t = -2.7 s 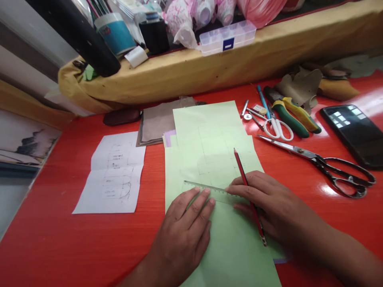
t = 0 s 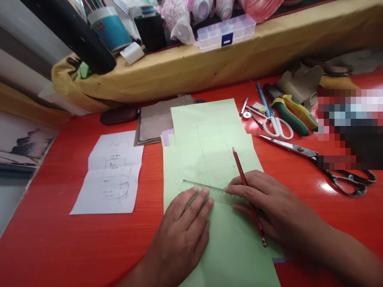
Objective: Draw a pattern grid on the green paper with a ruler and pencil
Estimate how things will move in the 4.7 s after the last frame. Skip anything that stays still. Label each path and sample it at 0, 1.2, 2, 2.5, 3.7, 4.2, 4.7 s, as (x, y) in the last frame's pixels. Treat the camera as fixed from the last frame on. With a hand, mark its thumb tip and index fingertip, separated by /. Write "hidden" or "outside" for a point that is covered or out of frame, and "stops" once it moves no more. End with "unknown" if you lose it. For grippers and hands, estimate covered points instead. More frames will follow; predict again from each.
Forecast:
red pencil: (250, 197) (249, 197) (250, 197) (249, 196) (249, 197) (266, 208) (245, 196)
right hand: (239, 199)/(224, 194) (238, 200)/(225, 193) (238, 201)/(225, 194) (238, 201)/(225, 194) (238, 200)/(225, 194) (241, 202)/(224, 188) (217, 190)/(212, 202)

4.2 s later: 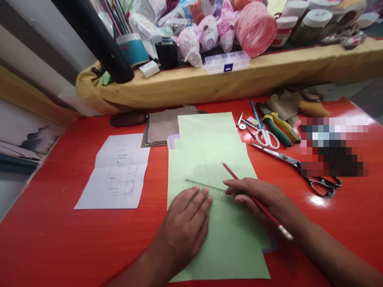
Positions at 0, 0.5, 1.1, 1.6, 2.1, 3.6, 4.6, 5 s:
red pencil: (256, 200) (241, 187) (232, 181) (230, 181) (230, 180) (257, 180) (242, 195) (243, 194)
clear plastic ruler: (221, 195) (219, 195) (218, 194) (218, 194) (218, 195) (221, 195) (220, 213) (220, 214)
left hand: (205, 214)/(213, 197) (205, 214)/(212, 198) (205, 214)/(213, 197) (205, 214)/(212, 196) (205, 214)/(212, 197) (205, 214)/(213, 198) (204, 217)/(213, 208) (202, 214)/(211, 198)
right hand: (237, 196)/(223, 185) (219, 182)/(214, 194) (212, 177)/(209, 188) (211, 176)/(209, 188) (212, 176)/(210, 189) (235, 172)/(228, 184) (225, 199)/(220, 193) (224, 198)/(225, 196)

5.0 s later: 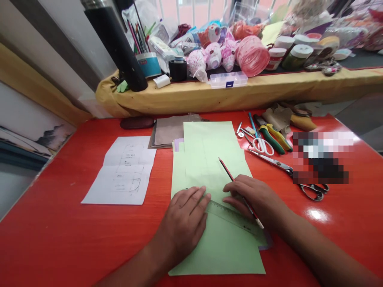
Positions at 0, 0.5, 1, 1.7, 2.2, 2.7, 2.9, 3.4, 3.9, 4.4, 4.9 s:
red pencil: (241, 192) (240, 195) (238, 197) (235, 192) (238, 185) (239, 183) (239, 183) (241, 183) stops
clear plastic ruler: (220, 210) (220, 218) (219, 217) (213, 194) (211, 191) (211, 184) stops
left hand: (204, 210)/(212, 196) (199, 212)/(207, 204) (194, 208)/(201, 202) (199, 198)/(199, 196) (205, 216)/(209, 202) (206, 214)/(208, 194) (205, 213)/(207, 193) stops
right hand: (224, 196)/(224, 195) (226, 194)/(219, 190) (223, 202)/(218, 194) (225, 196)/(216, 189) (231, 186)/(218, 183) (232, 183)/(221, 181) (232, 182)/(221, 181) (233, 180)/(223, 181) stops

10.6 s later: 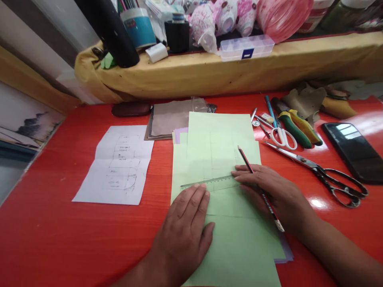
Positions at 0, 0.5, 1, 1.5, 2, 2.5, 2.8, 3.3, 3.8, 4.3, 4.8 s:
red pencil: (260, 188) (273, 186) (257, 172) (237, 173) (234, 174) (233, 175) (234, 176) (248, 172) (254, 171) (260, 168) (256, 171)
clear plastic ruler: (218, 184) (217, 184) (218, 184) (216, 183) (216, 184) (216, 184) (216, 184) (217, 184) (217, 184) (216, 189) (215, 192)
left hand: (210, 218)/(211, 194) (210, 221)/(211, 194) (210, 219)/(210, 193) (211, 220)/(210, 193) (211, 220)/(209, 193) (211, 220)/(210, 193) (211, 219)/(210, 193) (211, 219)/(211, 193) (211, 219)/(211, 193) (211, 220)/(213, 198) (211, 220)/(214, 201)
right hand: (245, 183)/(235, 182) (253, 177)/(240, 171) (241, 162)/(232, 185) (214, 166)/(215, 183) (212, 168)/(215, 185) (212, 168)/(216, 187) (212, 169)/(215, 186) (225, 164)/(227, 184) (231, 160)/(232, 181) (239, 157)/(237, 177) (239, 158)/(236, 179)

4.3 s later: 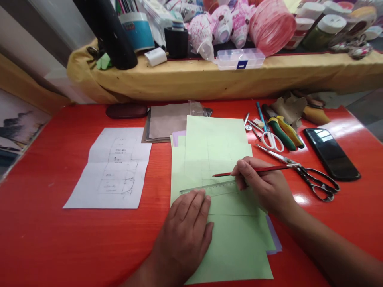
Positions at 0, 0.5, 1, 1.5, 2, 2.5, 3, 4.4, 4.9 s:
red pencil: (256, 170) (252, 172) (251, 173) (250, 173) (258, 174) (259, 196) (273, 202) (278, 191) (278, 191)
clear plastic ruler: (215, 190) (214, 193) (214, 193) (214, 193) (216, 190) (220, 186) (223, 192) (223, 186) (222, 186)
left hand: (211, 219)/(212, 198) (211, 219)/(213, 201) (210, 218)/(213, 201) (211, 218)/(213, 201) (213, 218)/(211, 196) (209, 215)/(207, 191) (208, 214)/(208, 190) stops
right hand: (237, 160)/(234, 178) (236, 161)/(233, 180) (235, 161)/(232, 180) (234, 162)/(232, 180) (240, 164)/(234, 176) (248, 190)/(234, 185) (250, 191)/(240, 189) (255, 182)/(245, 180) (255, 181)/(245, 180)

